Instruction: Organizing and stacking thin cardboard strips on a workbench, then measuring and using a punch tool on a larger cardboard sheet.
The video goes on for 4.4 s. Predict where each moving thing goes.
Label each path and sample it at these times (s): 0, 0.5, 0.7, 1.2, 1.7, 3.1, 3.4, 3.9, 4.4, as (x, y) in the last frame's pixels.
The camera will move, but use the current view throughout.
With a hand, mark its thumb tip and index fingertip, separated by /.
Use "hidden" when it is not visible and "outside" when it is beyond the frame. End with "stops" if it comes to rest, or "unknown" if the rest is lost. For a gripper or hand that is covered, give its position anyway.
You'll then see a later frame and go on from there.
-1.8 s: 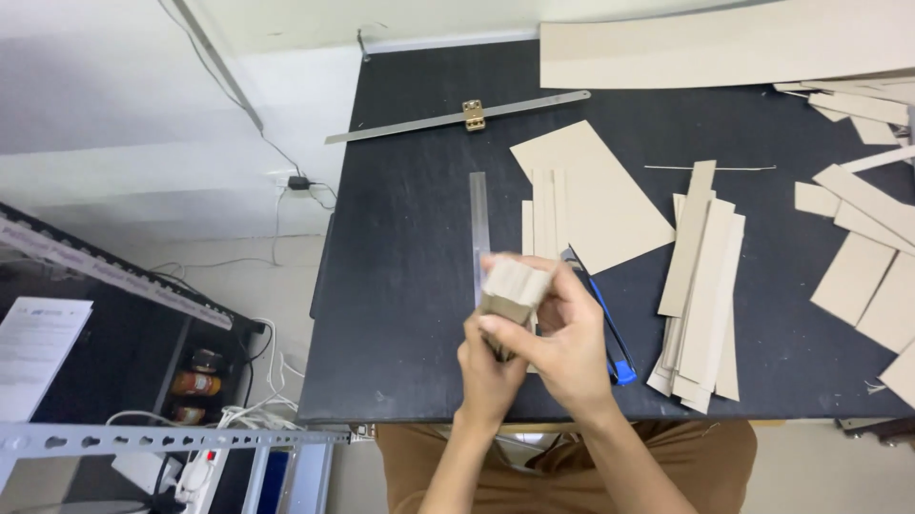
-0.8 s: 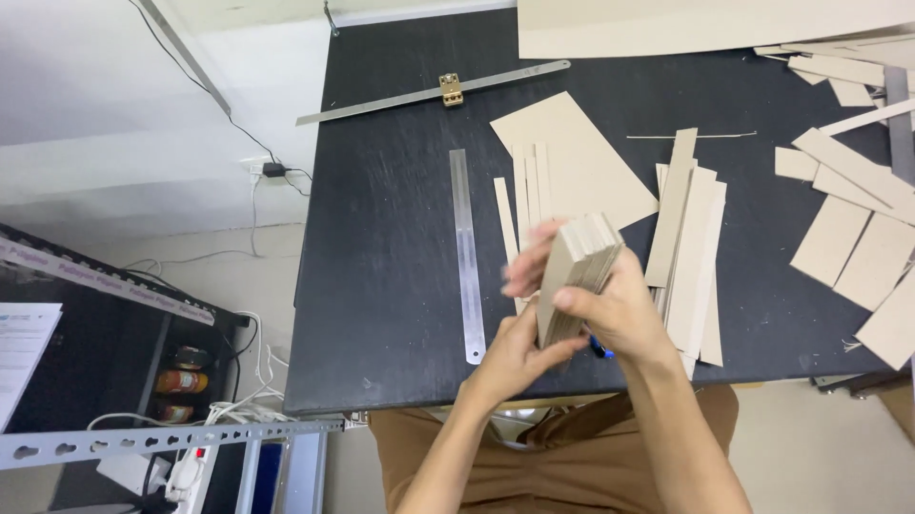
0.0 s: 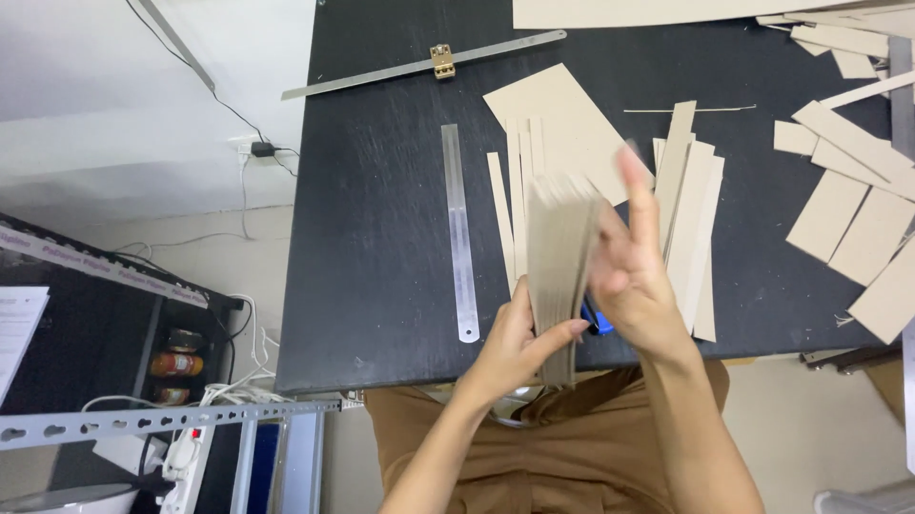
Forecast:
thick stack of cardboard strips: (560, 283) (545, 351) (543, 352) (543, 349) (548, 344) stops
left hand: (582, 335)/(564, 288) (555, 359)/(562, 332) (555, 364)/(560, 337) (551, 362)/(551, 325) (558, 366)/(553, 323) stops
right hand: (612, 284)/(625, 153) (557, 345)/(567, 334) (557, 348)/(565, 335) (568, 342)/(576, 319) (556, 346)/(565, 334) (556, 346)/(565, 328) (557, 350)/(565, 334) (551, 352)/(562, 333) (581, 339)/(584, 310)

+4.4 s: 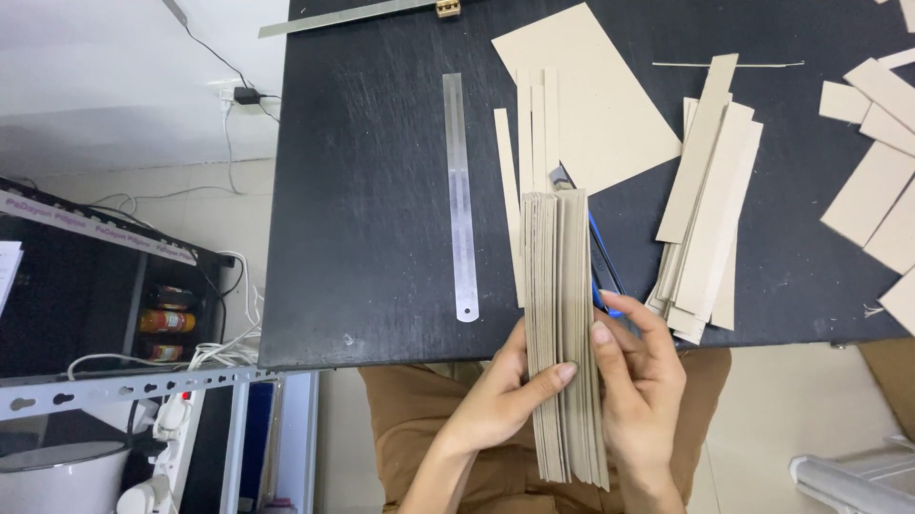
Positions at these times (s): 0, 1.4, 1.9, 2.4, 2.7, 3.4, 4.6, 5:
left hand: (569, 366)/(570, 307) (572, 375)/(573, 310) (573, 377)/(572, 308) (576, 380)/(570, 305) stops
right hand: (599, 331)/(603, 298) (574, 342)/(585, 315) (570, 346)/(581, 314) (559, 349)/(572, 320) (561, 348)/(572, 320) (556, 346)/(562, 324) (559, 343)/(556, 325) (546, 350)/(552, 324)

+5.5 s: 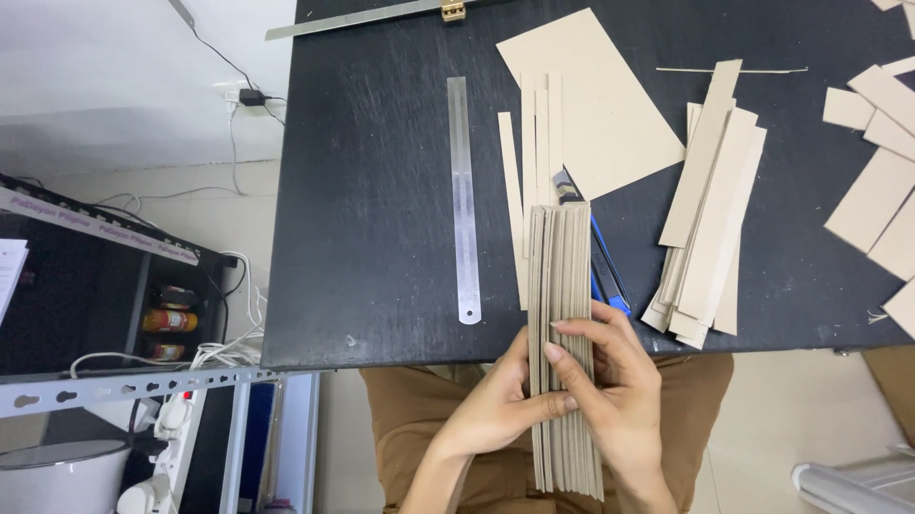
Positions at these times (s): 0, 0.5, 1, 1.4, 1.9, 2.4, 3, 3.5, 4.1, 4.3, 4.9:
thick stack of cardboard strips: (563, 348) (563, 349) (564, 346) (561, 345) (563, 342) (561, 341) (547, 344) (540, 346) (554, 350) (571, 359) (511, 310)
single cardboard strip: hidden hidden hidden hidden hidden (717, 222) (730, 204) (735, 214) (745, 214) (578, 267) (507, 317)
left hand: (579, 394)/(569, 311) (578, 401)/(569, 316) (575, 397)/(568, 315) (575, 400)/(565, 316) (578, 396)/(568, 319) (578, 398)/(565, 321) (559, 366)/(537, 310) (552, 363)/(536, 309) (570, 371)/(549, 312) (540, 338)/(559, 308) (531, 320)/(527, 297)
right hand: (553, 351)/(557, 327) (556, 353)/(559, 327) (555, 352)/(559, 327) (550, 354)/(558, 325) (546, 355)/(555, 329) (552, 351)/(557, 328) (650, 220)/(720, 199) (732, 240)/(744, 230) (737, 262)/(752, 236) (615, 333)/(607, 306) (524, 377)/(529, 356)

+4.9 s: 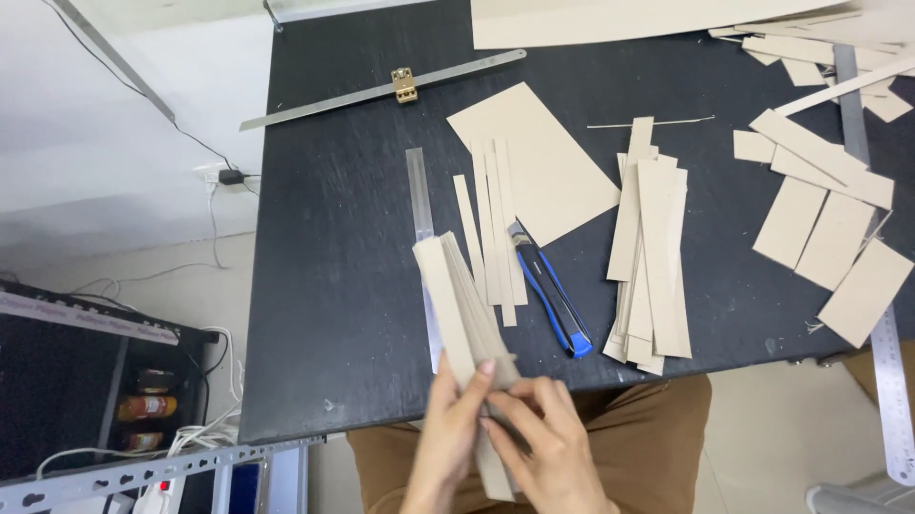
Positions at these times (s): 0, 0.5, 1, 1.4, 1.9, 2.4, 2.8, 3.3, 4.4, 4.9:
thick stack of cardboard strips: (472, 357) (337, 353) stops
bundle of cardboard strips: (650, 254) (653, 253) (654, 251) (636, 241) (626, 257) (528, 327) (551, 345) (518, 366) (497, 369) (497, 366)
left hand: (490, 364)/(488, 343) (355, 337)/(326, 341) (367, 316)/(301, 289) (406, 317)/(357, 278) (528, 331)/(518, 290) (521, 308)/(507, 269) (513, 335)/(500, 291) (518, 364)/(507, 316) (515, 363)/(527, 344) (519, 361)/(519, 332)
right hand: (487, 421)/(490, 400) (607, 287)/(679, 262) (628, 276)/(675, 275) (612, 252)/(651, 244) (605, 282)/(602, 265) (539, 371)/(527, 332) (556, 348)/(543, 319) (529, 382)/(523, 344) (539, 402)/(535, 366) (531, 408)/(544, 388)

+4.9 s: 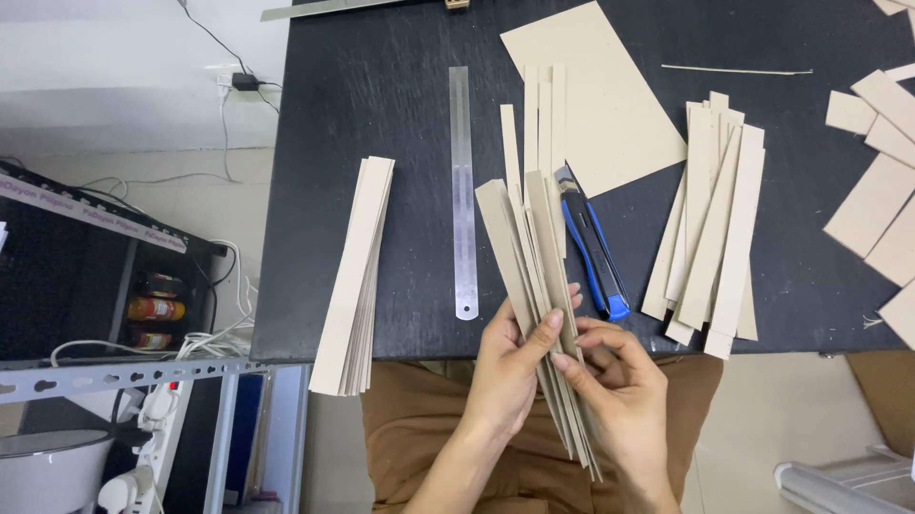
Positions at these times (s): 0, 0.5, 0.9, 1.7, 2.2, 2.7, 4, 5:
bundle of cardboard strips: (542, 317) (538, 317) (542, 319) (541, 320) (553, 319) (770, 355) (793, 373) (432, 304)
pair of cardboard strips: hidden hidden hidden (500, 279) (520, 305) (575, 230) (714, 236) (722, 242)
left hand: (560, 315)/(561, 283) (555, 313)/(559, 284) (555, 313)/(562, 289) (558, 318)/(561, 289) (537, 306)/(551, 277) (608, 224)/(604, 229) (717, 222)/(686, 208) (397, 264)/(384, 245)
right hand: (561, 364)/(579, 346) (565, 361)/(577, 346) (557, 366)/(566, 340) (575, 355)/(564, 340) (568, 359)/(578, 320) (750, 380)/(792, 334) (777, 382)/(812, 341) (425, 329)/(442, 266)

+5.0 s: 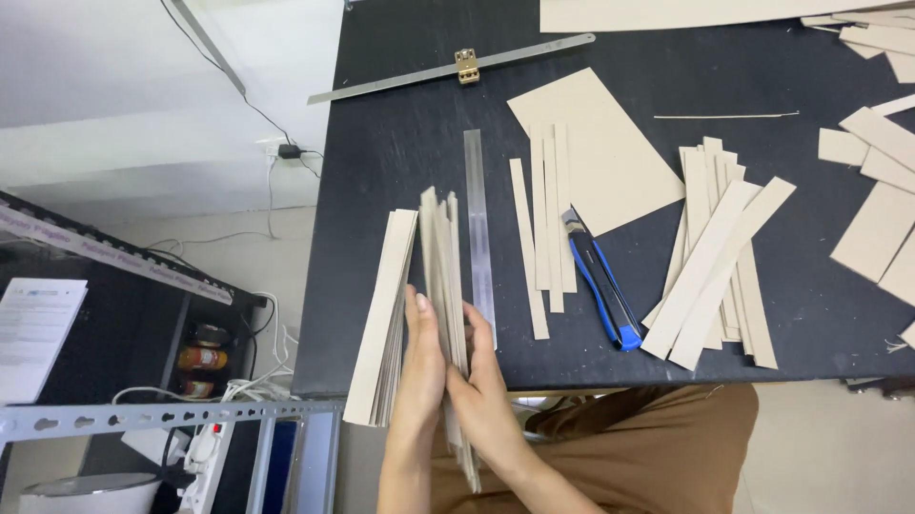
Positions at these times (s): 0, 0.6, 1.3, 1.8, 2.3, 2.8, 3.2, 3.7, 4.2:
bundle of cardboard strips: (450, 336) (422, 304) (439, 307) stops
bundle of cardboard strips: (716, 250) (716, 250) (708, 260) (730, 254) (717, 251) (727, 266) (595, 320) (579, 328) (578, 328)
left hand: (419, 298)/(409, 285) (392, 313)/(374, 294) (458, 305)/(434, 271) (525, 313)/(506, 274) (556, 321)/(540, 281) (661, 317)/(643, 272) (613, 305)/(615, 276) (590, 321)/(602, 302) (585, 322)/(588, 295)
right hand: (445, 358)/(460, 302) (409, 315)/(439, 281) (672, 297)/(733, 273) (741, 286)/(760, 274) (703, 275)/(751, 262) (707, 312)/(709, 277) (607, 361)/(623, 308) (599, 369)/(598, 326) (616, 367)/(635, 315)

